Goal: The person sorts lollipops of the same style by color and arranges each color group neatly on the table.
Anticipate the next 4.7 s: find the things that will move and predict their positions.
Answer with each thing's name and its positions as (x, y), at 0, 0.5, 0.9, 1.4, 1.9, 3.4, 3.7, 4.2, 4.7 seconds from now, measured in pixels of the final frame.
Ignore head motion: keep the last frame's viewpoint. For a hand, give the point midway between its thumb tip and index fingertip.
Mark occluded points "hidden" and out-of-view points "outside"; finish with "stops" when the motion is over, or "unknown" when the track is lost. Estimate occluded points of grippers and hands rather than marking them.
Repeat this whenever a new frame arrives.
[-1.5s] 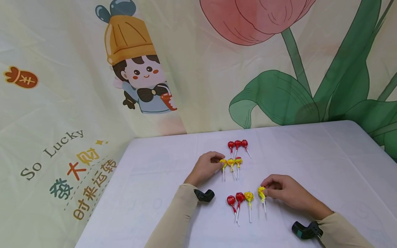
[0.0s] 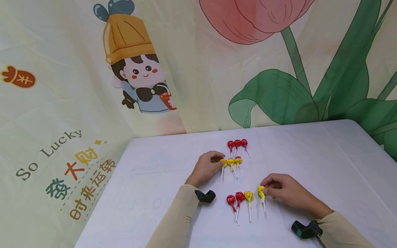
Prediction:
yellow lollipop: (262, 193) (261, 191) (259, 184) (255, 170) (251, 163) (246, 161) stops
left hand: (214, 159) (213, 159) (210, 159) (207, 161) (204, 167) (213, 188) (215, 190) (218, 194) (221, 196)
right hand: (249, 186) (248, 185) (247, 178) (243, 165) (239, 158) (235, 156) stops

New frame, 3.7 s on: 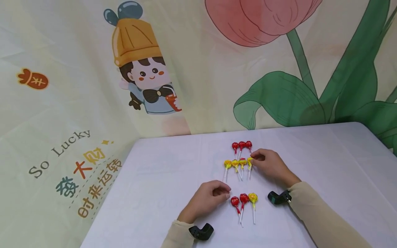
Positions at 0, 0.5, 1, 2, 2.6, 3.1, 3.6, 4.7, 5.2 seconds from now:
red lollipop: (235, 204) (236, 203) (236, 203) (235, 203) (235, 204) (235, 204) (229, 199) (219, 174) (219, 162)
left hand: (220, 191) (222, 195) (225, 197) (225, 199) unknown

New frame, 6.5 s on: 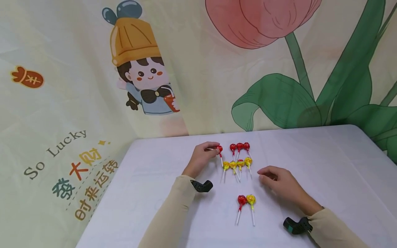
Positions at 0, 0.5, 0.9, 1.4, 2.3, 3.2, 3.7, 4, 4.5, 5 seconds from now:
red lollipop: (220, 150) (222, 149) (223, 147) (225, 146) (227, 148) stops
right hand: (246, 174) (242, 184) (240, 186) (239, 192) (238, 192) (238, 195) (238, 195) (238, 195) (239, 194) (241, 192)

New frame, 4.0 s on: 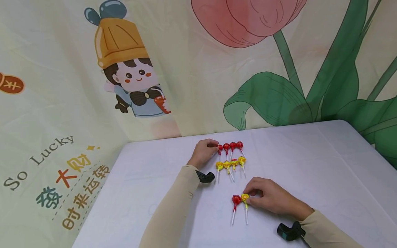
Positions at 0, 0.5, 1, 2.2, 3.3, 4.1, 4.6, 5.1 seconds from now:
yellow lollipop: (246, 200) (246, 199) (246, 196) (250, 188) (256, 180) (258, 175) (259, 166) (254, 162)
left hand: (208, 145) (208, 145) (203, 146) (204, 164) (215, 184) (222, 194) stops
right hand: (232, 195) (233, 195) (234, 192) (236, 185) (243, 176) (245, 172) (246, 164) (241, 159)

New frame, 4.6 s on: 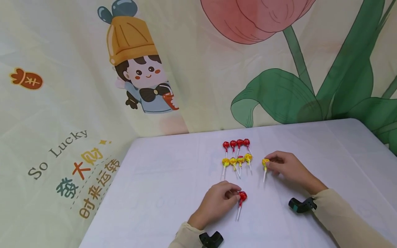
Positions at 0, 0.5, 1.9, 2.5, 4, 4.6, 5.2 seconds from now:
yellow lollipop: (265, 164) (261, 160) (256, 158) stops
red lollipop: (243, 198) (242, 198) (243, 198) (242, 198) (244, 185) (242, 158) (239, 138)
left hand: (229, 192) (229, 193) (232, 194) (232, 194) (233, 181) (232, 153) (228, 136)
right hand: (253, 161) (248, 156) (244, 155) (244, 155) (248, 155) (252, 163) (254, 169)

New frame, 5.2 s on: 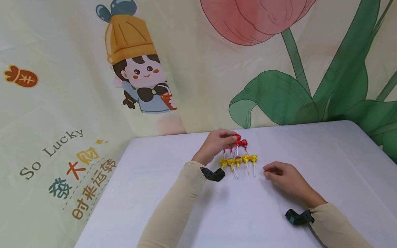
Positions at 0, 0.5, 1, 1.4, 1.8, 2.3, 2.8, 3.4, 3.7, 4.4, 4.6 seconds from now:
red lollipop: (238, 139) (242, 138) (246, 139) (247, 134) (251, 134) (252, 134) (252, 138) (253, 140) (252, 142) stops
left hand: (226, 136) (231, 137) (236, 136) (237, 132) (241, 132) (242, 132) (242, 135) (243, 138) stops

